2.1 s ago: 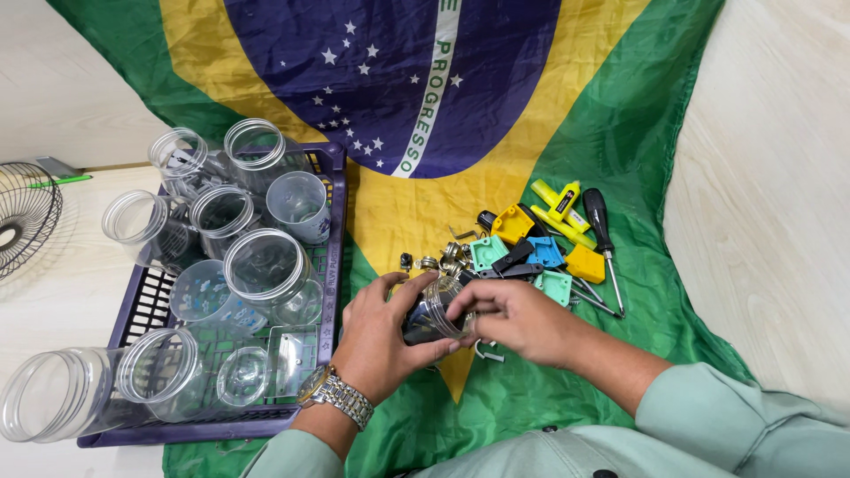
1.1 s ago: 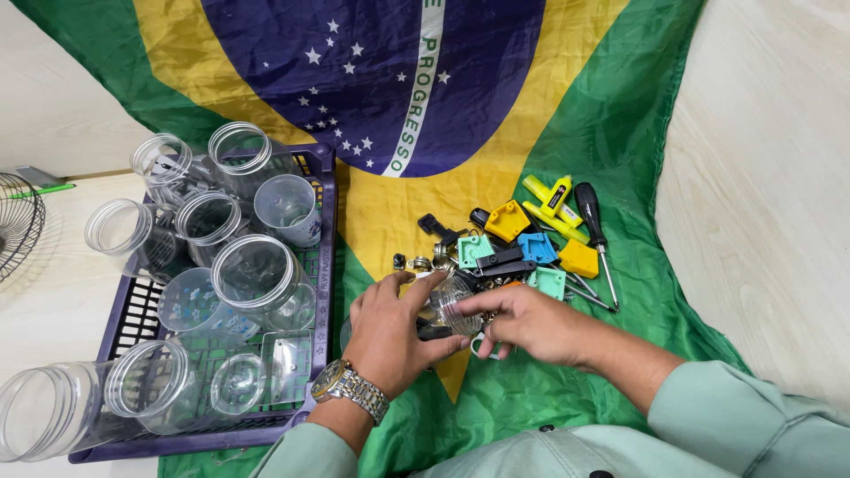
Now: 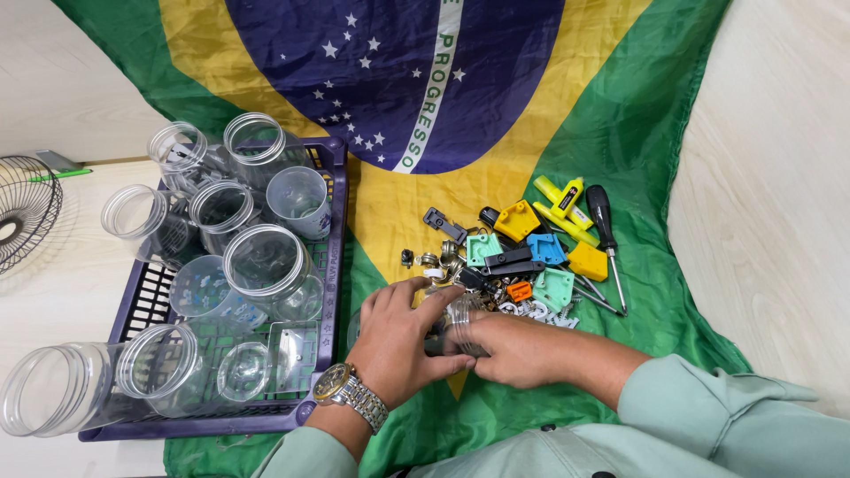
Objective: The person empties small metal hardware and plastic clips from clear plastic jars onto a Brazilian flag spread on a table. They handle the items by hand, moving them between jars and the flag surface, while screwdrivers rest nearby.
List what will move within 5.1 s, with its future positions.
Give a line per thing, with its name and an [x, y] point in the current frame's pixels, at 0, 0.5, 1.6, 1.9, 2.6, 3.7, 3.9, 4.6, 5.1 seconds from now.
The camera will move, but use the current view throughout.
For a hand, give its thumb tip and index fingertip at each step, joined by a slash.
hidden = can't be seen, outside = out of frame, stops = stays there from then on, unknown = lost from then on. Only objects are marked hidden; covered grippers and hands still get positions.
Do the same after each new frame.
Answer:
clear plastic jar: [425, 327] [423, 315] [427, 316] [426, 319] [423, 306] [425, 316] [424, 317] [434, 293] [431, 298]
black plastic plate: hidden hidden hidden hidden hidden hidden hidden [530, 274] [534, 296]
left hand: [465, 368]/[460, 289] [465, 356]/[454, 277] [466, 358]/[458, 282] [467, 366]/[466, 288] [462, 346]/[449, 270] [459, 356]/[453, 278] [461, 356]/[453, 279] [468, 328]/[447, 259] [468, 329]/[444, 263]
right hand: [477, 369]/[452, 359] [487, 326]/[467, 322] [489, 376]/[429, 337] [483, 367]/[457, 362] [481, 340]/[443, 328] [470, 361]/[424, 319] [472, 360]/[438, 321] [555, 246]/[551, 243] [539, 285]/[518, 275]

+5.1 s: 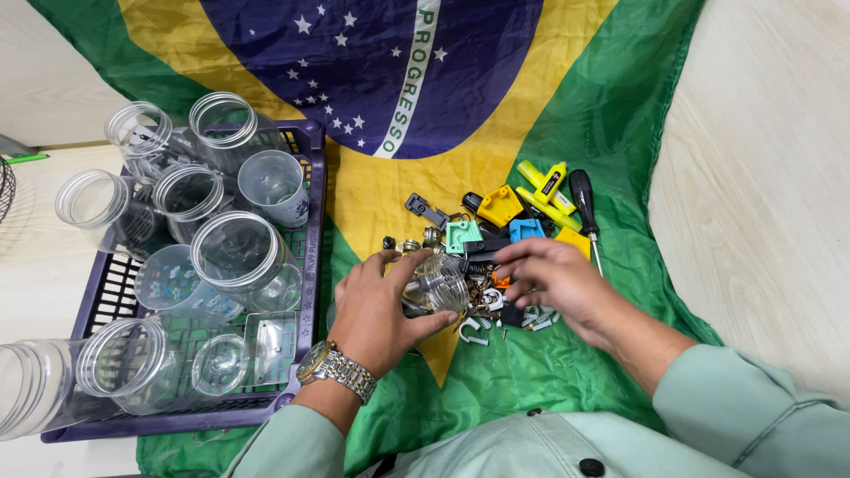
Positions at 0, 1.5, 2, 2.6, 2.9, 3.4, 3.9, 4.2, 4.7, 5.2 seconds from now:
clear plastic jar: [413, 289] [417, 291] [419, 293] [422, 292] [413, 301] [405, 323] [426, 251] [426, 242] [424, 244] [417, 254]
long dark gray plastic strip: hidden [432, 290] [522, 219] [517, 224] stops
black plastic bracket: hidden hidden hidden hidden hidden hidden hidden hidden [457, 261] [523, 242]
left hand: [451, 320]/[426, 253] [455, 328]/[433, 252] [456, 329]/[437, 256] [460, 327]/[438, 254] [455, 340]/[442, 264] [458, 365]/[468, 288] [472, 308]/[499, 232] [470, 306]/[501, 230] [465, 297]/[475, 212] [460, 299]/[461, 215]
right hand: [523, 274]/[502, 265] [470, 284]/[449, 284] [549, 208]/[548, 194] [495, 301]/[464, 288] [474, 346]/[430, 328] [475, 368]/[438, 348] [479, 314]/[446, 288] [475, 311]/[446, 283] [491, 293]/[461, 277] [570, 226]/[548, 238]

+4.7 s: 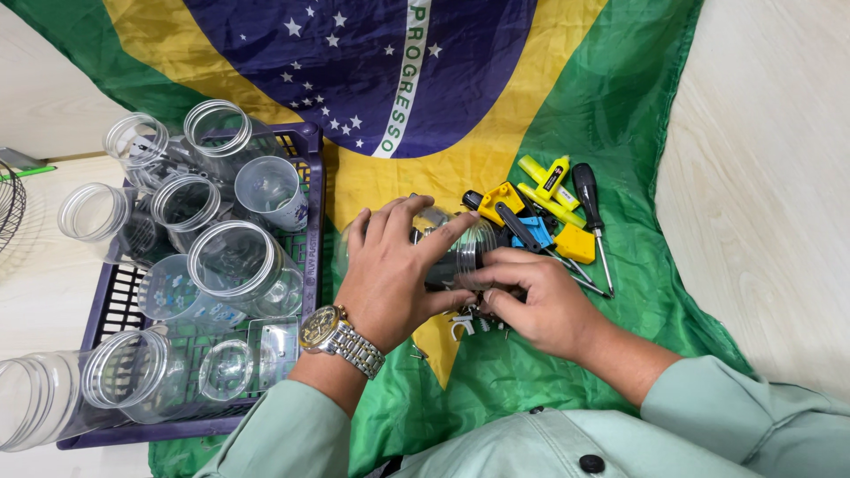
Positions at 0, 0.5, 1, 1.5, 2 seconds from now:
clear plastic jar: [422, 250] [415, 260] [426, 263] [436, 252] [444, 255]
black plastic bracket: [454, 270] [524, 245] [549, 208] stops
left hand: [466, 302]/[473, 216] [461, 304]/[459, 218] [469, 312]/[463, 228] [483, 314]/[509, 237] [496, 313]/[517, 234]
right hand: [494, 296]/[463, 281] [575, 223]/[553, 237] [518, 277]/[501, 273] [510, 324]/[464, 288] [506, 316]/[473, 301]

